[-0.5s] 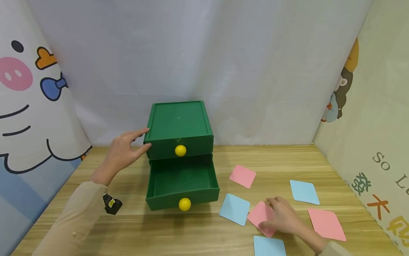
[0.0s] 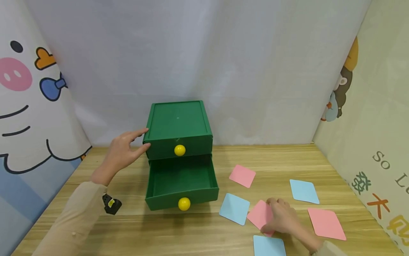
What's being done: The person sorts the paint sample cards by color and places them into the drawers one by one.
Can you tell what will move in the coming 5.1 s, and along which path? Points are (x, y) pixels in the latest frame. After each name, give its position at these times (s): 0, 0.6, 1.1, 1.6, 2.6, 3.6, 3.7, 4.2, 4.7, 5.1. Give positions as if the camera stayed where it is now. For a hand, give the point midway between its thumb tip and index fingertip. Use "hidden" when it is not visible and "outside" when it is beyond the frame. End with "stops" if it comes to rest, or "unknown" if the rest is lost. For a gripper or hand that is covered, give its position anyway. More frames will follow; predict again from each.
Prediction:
pink paint sample card: (262, 217) (264, 217) (265, 192) (246, 167) (198, 178) (199, 186) stops
right hand: (258, 211) (263, 199) (261, 177) (245, 153) (199, 163) (200, 164) (203, 161) (232, 153) (241, 168) (240, 173)

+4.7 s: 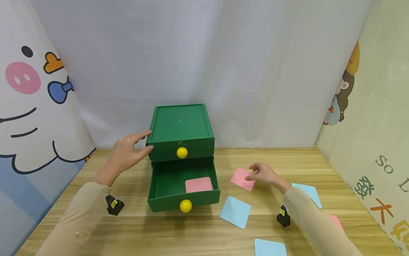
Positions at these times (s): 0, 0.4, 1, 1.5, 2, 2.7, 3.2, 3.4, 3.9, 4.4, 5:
pink paint sample card: (243, 179) (242, 178) (242, 180) (246, 176) (245, 159) (207, 167) (189, 180) (186, 184) (184, 186) stops
right hand: (243, 171) (242, 176) (243, 176) (249, 165) (248, 148) (210, 152) (194, 165) (191, 170) (189, 175) (190, 174) (210, 164)

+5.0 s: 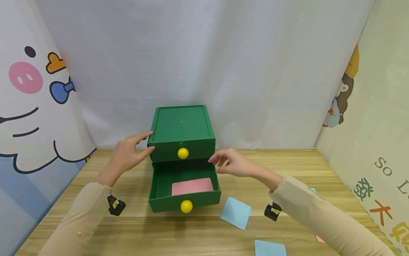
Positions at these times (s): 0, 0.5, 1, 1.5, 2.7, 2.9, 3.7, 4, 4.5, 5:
pink paint sample card: (320, 239) (320, 239) (320, 239) (327, 228) (301, 195) (286, 181) (220, 158) (203, 161) (180, 175) (171, 182)
right hand: (211, 164) (268, 177) (311, 208) (320, 221) (297, 179) (282, 167) (219, 144) (203, 146) (182, 158) (176, 167)

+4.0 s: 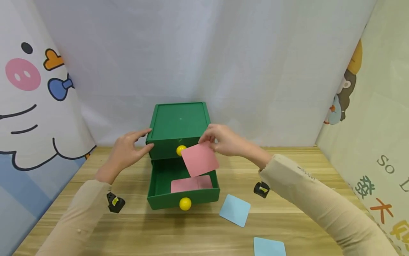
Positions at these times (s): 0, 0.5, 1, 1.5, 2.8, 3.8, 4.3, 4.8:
green drawer with yellow knob: (184, 198) (184, 198) (184, 198) (184, 198) (184, 198) (183, 197) (183, 193) (184, 180)
pink paint sample card: (200, 159) (177, 173) (168, 180) stops
right hand: (202, 144) (181, 156) (175, 165) (176, 171) (186, 180) (185, 199) (184, 195) (184, 183)

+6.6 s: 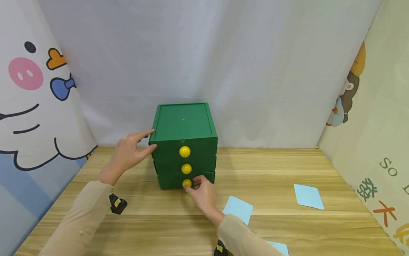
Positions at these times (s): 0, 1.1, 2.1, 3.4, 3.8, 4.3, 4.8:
green drawer with yellow knob: (186, 181) (187, 189) (186, 209) (187, 215) stops
right hand: (187, 179) (187, 190) (186, 210) (217, 192) (240, 186) (237, 203) (236, 206)

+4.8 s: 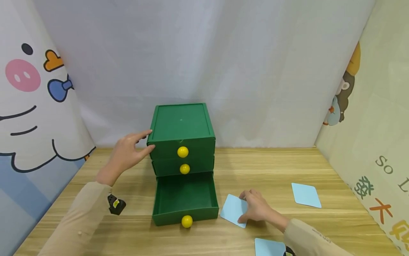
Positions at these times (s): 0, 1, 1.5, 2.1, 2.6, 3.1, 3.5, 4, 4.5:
light blue paint sample card: (235, 210) (231, 180) (205, 181) (196, 194) (199, 199) stops
right hand: (234, 205) (235, 166) (211, 167) (203, 178) (203, 183) (208, 177) (229, 175) (261, 220) (263, 240)

